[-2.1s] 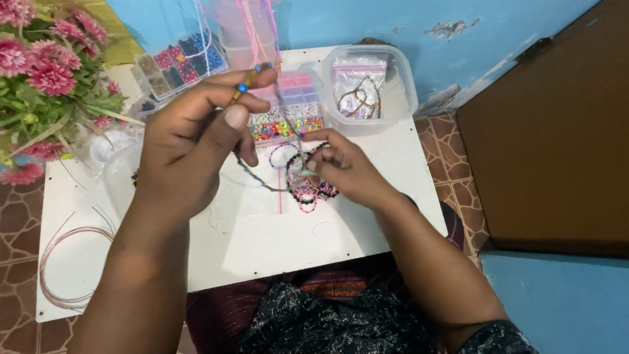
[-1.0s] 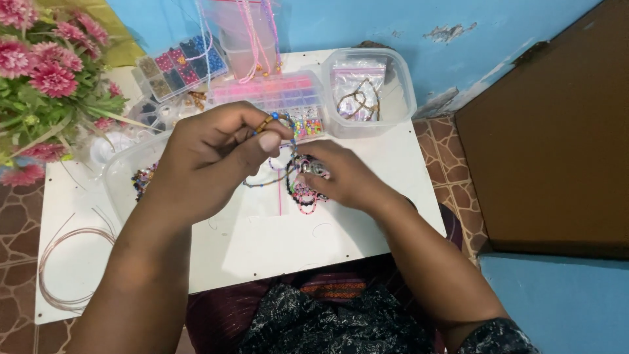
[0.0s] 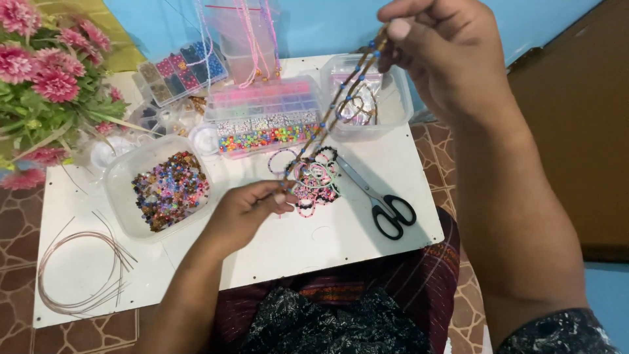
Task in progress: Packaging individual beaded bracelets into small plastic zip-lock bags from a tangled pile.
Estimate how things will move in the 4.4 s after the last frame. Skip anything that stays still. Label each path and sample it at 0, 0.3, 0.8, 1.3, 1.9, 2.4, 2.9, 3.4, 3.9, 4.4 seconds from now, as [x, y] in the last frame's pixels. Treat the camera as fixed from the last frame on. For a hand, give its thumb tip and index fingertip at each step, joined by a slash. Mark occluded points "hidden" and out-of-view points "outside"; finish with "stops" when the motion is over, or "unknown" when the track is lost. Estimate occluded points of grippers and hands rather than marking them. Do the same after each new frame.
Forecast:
brown and blue beaded strand: [334, 110] [314, 111] [320, 100] [273, 143] [285, 155] [284, 161] [291, 165] [295, 167] [305, 180] [324, 158]
left hand: [281, 199]/[290, 189] [312, 182]/[302, 137] [291, 135]/[305, 143] [242, 102]/[259, 95] [251, 113]/[262, 100] [246, 129]/[249, 113] [281, 156]/[267, 131] [297, 150]/[305, 130] [291, 145]/[286, 111] [274, 223]/[282, 173]
right hand: [390, 29]/[384, 17] [322, 71]/[312, 59] [383, 45]/[382, 36] [325, 168]/[326, 156] [301, 179]/[298, 168] [306, 177]/[303, 160] [316, 172]/[312, 161] [304, 200]/[290, 195] [301, 194]/[291, 185] [332, 160]/[315, 154]

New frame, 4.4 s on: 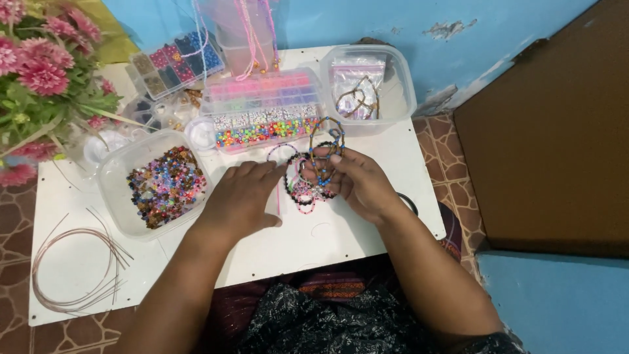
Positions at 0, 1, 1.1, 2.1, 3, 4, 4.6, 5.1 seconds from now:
brown and blue beaded strand: [324, 155] [320, 158] [318, 158] [321, 157] [313, 157] [318, 148] [328, 134] [318, 147]
small clear zip-lock bag: [274, 200] [274, 212] [284, 210] [299, 185] stops
left hand: [273, 221]/[282, 169] [288, 204]/[286, 192] [293, 205]/[290, 189] [316, 202]/[307, 151] [290, 176]/[291, 181] [311, 199]/[293, 147] [320, 198]/[297, 153] [328, 199]/[291, 142]
right hand: [332, 157]/[315, 150] [321, 170]/[310, 152] [317, 172]/[308, 157] [301, 183]/[301, 154] [300, 188]/[299, 157] [308, 178]/[308, 153] [327, 150]/[316, 128] [313, 164]/[299, 161]

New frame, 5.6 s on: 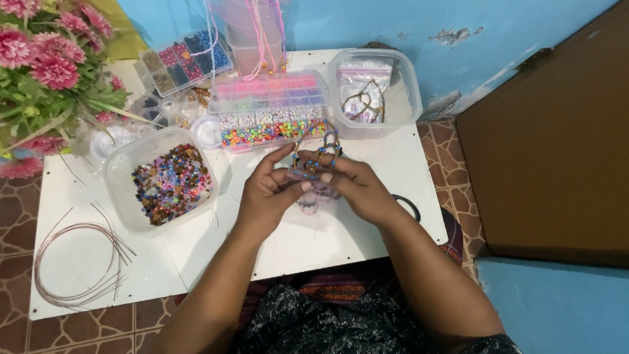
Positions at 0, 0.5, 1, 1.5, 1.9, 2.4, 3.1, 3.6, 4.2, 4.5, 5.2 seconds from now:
brown and blue beaded strand: [318, 152] [322, 157] [317, 157] [309, 158] [308, 161] [307, 164] [311, 166] [314, 169] [311, 177] [307, 181] [313, 175]
small clear zip-lock bag: [312, 197] [311, 199] [309, 189] [309, 185] [308, 187] [307, 186] [311, 188] [307, 188] [304, 190] [306, 190] [312, 178]
left hand: [309, 188]/[292, 144] [297, 175]/[291, 139] [288, 168]/[277, 132] [283, 159]/[270, 122] [281, 159]/[271, 125] [281, 161]/[272, 129] [289, 167]/[286, 135] [292, 165]/[287, 131] [292, 164]/[286, 129] [294, 166]/[291, 130] [298, 167]/[299, 131]
right hand: [319, 176]/[305, 160] [324, 147]/[320, 145] [316, 164]/[312, 150] [323, 152]/[316, 143] [330, 156]/[315, 148] [330, 156]/[320, 146] [332, 146]/[318, 139] [318, 165]/[318, 160] [310, 178]/[312, 173] [323, 162]/[310, 173] [321, 173]/[326, 179]

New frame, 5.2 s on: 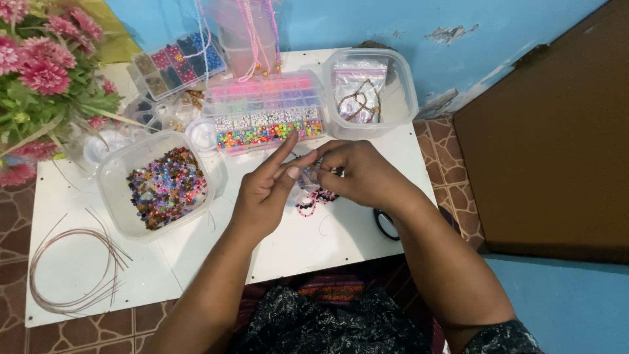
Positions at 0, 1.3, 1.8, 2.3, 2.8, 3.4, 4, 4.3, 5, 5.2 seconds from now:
brown and blue beaded strand: [309, 178] [301, 188] [302, 190] [298, 188] [297, 189] [303, 182] [295, 196] [296, 203] [301, 198] [301, 198]
small clear zip-lock bag: [308, 181] [301, 187] [302, 188] [299, 185] [300, 186] [304, 176] [295, 193] [296, 197] stops
left hand: [293, 170]/[294, 133] [289, 162]/[282, 125] [289, 161]/[282, 125] [277, 158]/[268, 124] [277, 158]/[268, 125] [306, 196]/[304, 168] [286, 163]/[294, 168] [294, 174]/[296, 167] [287, 171]/[288, 155] [286, 172]/[288, 155]
right hand: [316, 176]/[322, 181] [304, 179]/[301, 171] [301, 181]/[297, 172] [312, 175]/[307, 165] [306, 177]/[307, 173] [318, 157]/[316, 155] [314, 179]/[312, 176] [314, 183]/[311, 181] [317, 167]/[315, 152] [318, 166]/[319, 150]

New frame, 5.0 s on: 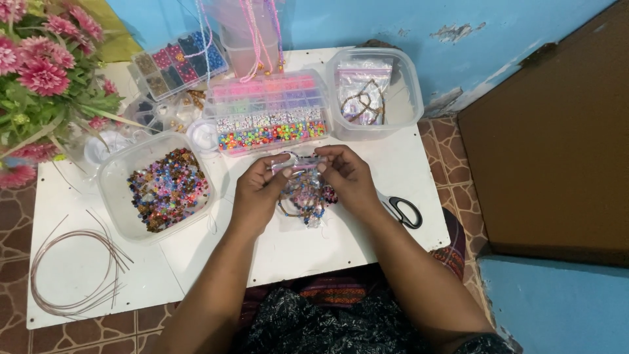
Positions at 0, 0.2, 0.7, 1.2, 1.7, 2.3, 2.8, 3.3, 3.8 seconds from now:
left hand: [289, 172]/[289, 156] [288, 174]/[289, 156] [294, 172]/[295, 153] [303, 182]/[294, 152] [300, 183]/[292, 151] [295, 182]/[282, 151] [287, 172]/[271, 137] [270, 168]/[255, 142] [279, 168]/[268, 145]
right hand: [319, 168]/[317, 153] [320, 167]/[321, 151] [315, 173]/[315, 155] [310, 178]/[310, 157] [308, 180]/[308, 159] [309, 179]/[309, 155] [315, 173]/[316, 154] [323, 168]/[322, 153] [321, 169]/[320, 156]

